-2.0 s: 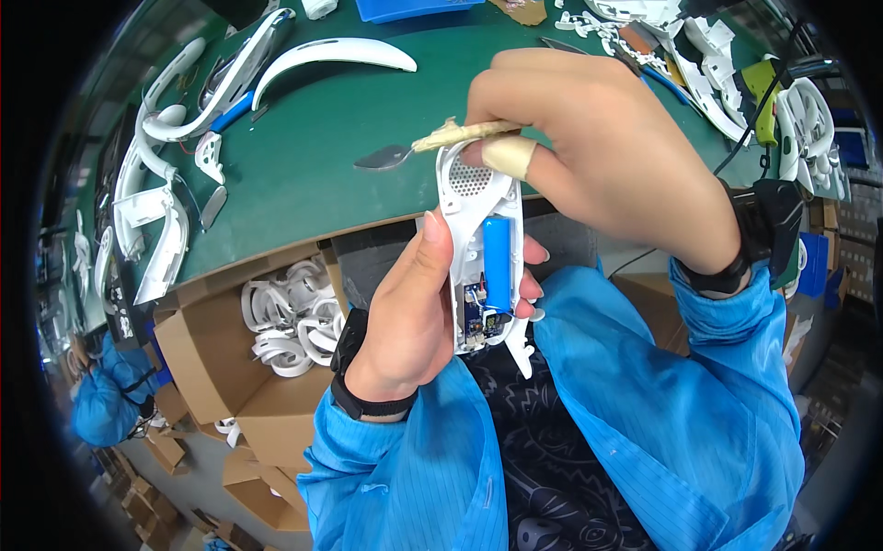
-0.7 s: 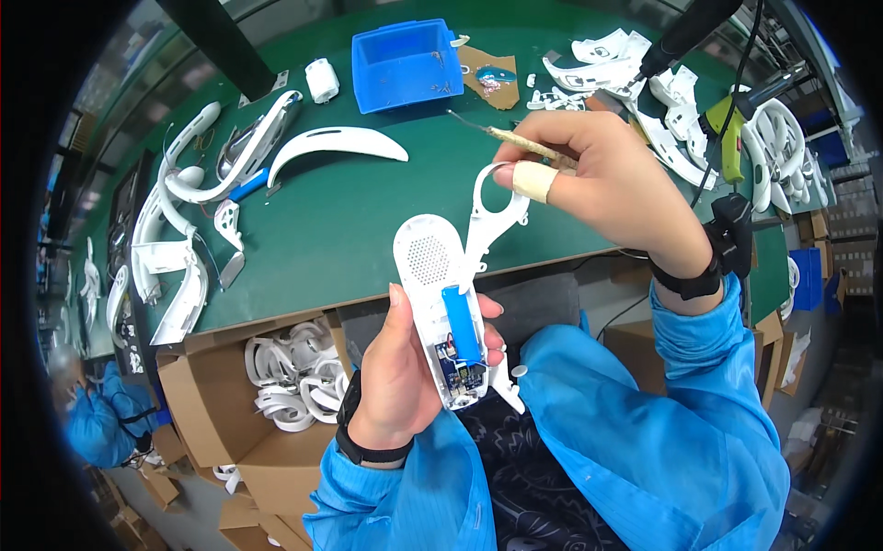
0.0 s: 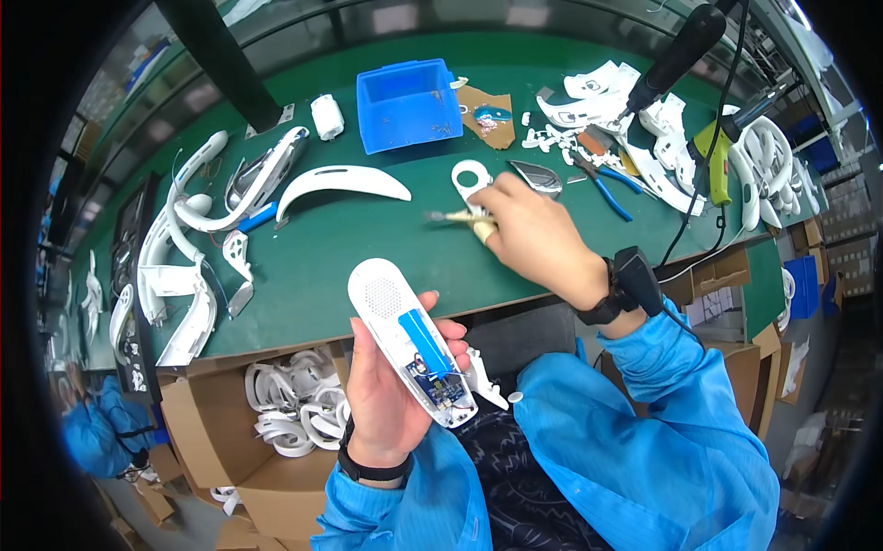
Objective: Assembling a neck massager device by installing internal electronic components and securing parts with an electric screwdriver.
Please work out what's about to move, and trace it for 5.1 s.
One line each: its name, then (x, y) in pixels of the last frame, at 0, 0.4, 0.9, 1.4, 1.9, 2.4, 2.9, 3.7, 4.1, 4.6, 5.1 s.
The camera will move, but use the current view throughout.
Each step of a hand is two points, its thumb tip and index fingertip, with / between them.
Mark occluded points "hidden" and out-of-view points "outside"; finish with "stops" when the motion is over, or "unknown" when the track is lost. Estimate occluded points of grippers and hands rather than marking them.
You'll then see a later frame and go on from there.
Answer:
white neck massager housing: (407, 340) (421, 329) (425, 325) (403, 331) (399, 335) (389, 327) (370, 342) (447, 329) (452, 329) (458, 329) (464, 329)
tape-wrapped metal pry tool: (472, 216) (554, 175) (582, 260) (537, 306) (543, 308) (651, 324) (620, 338) (598, 293) (601, 292) (565, 287) (523, 243)
blue battery with wired circuit board: (424, 344) (444, 332) (448, 328) (422, 324) (415, 326) (416, 326) (386, 335) (470, 343) (474, 343) (479, 342) (483, 344)
white round motor mount: (483, 379) (503, 382) (507, 372) (492, 353) (496, 332) (557, 378) (569, 363) hidden hidden hidden hidden
left hand: (345, 316)/(429, 293) (352, 311)/(447, 282) (419, 323)/(452, 279) (385, 324)/(417, 275) (374, 328)/(406, 276) (417, 335)/(402, 282) (368, 339)/(370, 288) (492, 354)/(466, 294) (497, 357)/(472, 294) (499, 355)/(493, 321) (507, 356)/(502, 327)
right hand: (479, 223)/(481, 195) (534, 202)/(531, 210) (575, 260)/(557, 243) (543, 336)/(504, 323) (517, 338)/(516, 326) (595, 375)/(599, 357) (604, 371)/(606, 356) (555, 315)/(573, 282) (568, 309)/(586, 275) (535, 305)/(522, 279) (501, 289)/(461, 260)

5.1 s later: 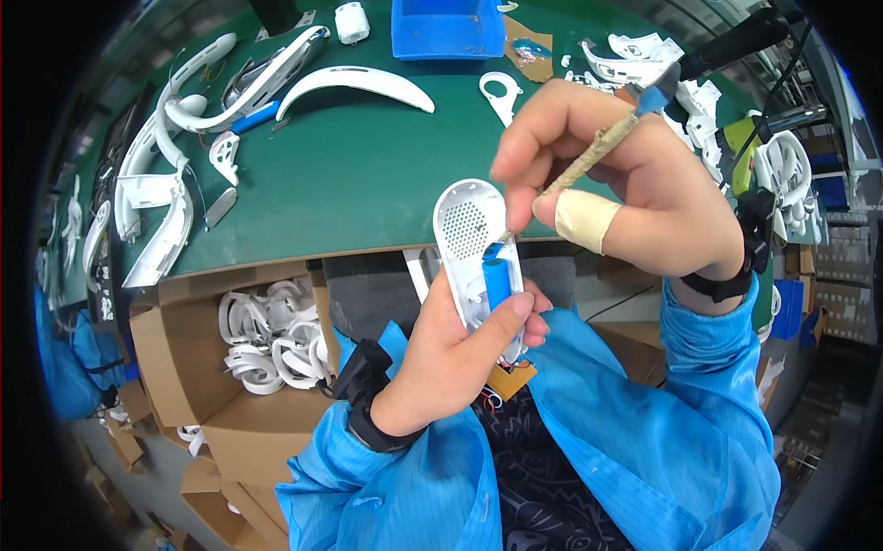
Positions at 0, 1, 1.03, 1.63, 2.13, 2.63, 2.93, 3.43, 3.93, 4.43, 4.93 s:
white neck massager housing: (477, 264) (501, 276) (501, 276) (495, 272) (503, 275) (491, 278) (484, 279) (479, 269) (455, 258) (451, 258) (359, 314)
tape-wrapped metal pry tool: (586, 161) (477, 230) (477, 231) (477, 229) (484, 223) (465, 212) (456, 212) (433, 190) (552, 189) (547, 273) (618, 269)
blue battery with wired circuit board: (497, 284) (516, 290) (517, 291) (512, 287) (518, 297) (508, 295) (502, 296) (493, 294) (474, 278) (501, 285) (546, 276)
left hand: (525, 300)/(519, 269) (539, 294)/(549, 304) (540, 295)/(549, 304) (543, 297)/(542, 319) (548, 304)/(547, 329) (536, 307)/(537, 319) (531, 305)/(531, 314) (529, 315)/(529, 315) (508, 299)/(515, 277) (518, 307)/(508, 265) (455, 336)/(426, 277)
right hand: (552, 211)/(507, 168) (355, 97)/(394, 127) (355, 82)/(390, 118) (355, 44)/(390, 88) (366, 55)/(411, 111) (375, 90)/(410, 127) (373, 108)/(401, 126) (357, 75)/(396, 120) (497, 218)/(490, 197) (502, 304)/(501, 263) (571, 271)/(558, 236)

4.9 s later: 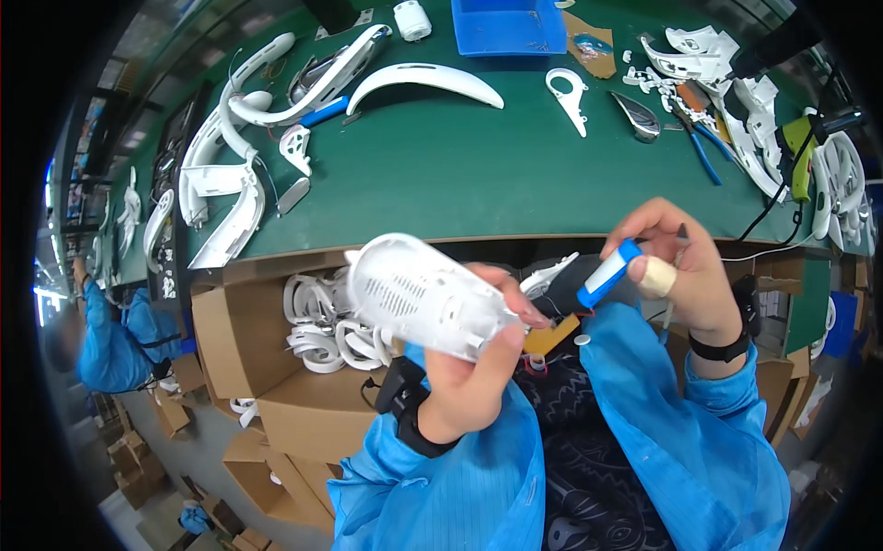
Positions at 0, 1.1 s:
white neck massager housing: (430, 300) (322, 321)
blue battery with wired circuit board: (608, 273) (464, 301)
left hand: (520, 325)/(495, 268) (399, 257)/(385, 194)
right hand: (632, 269)/(622, 233) (480, 309)/(479, 284)

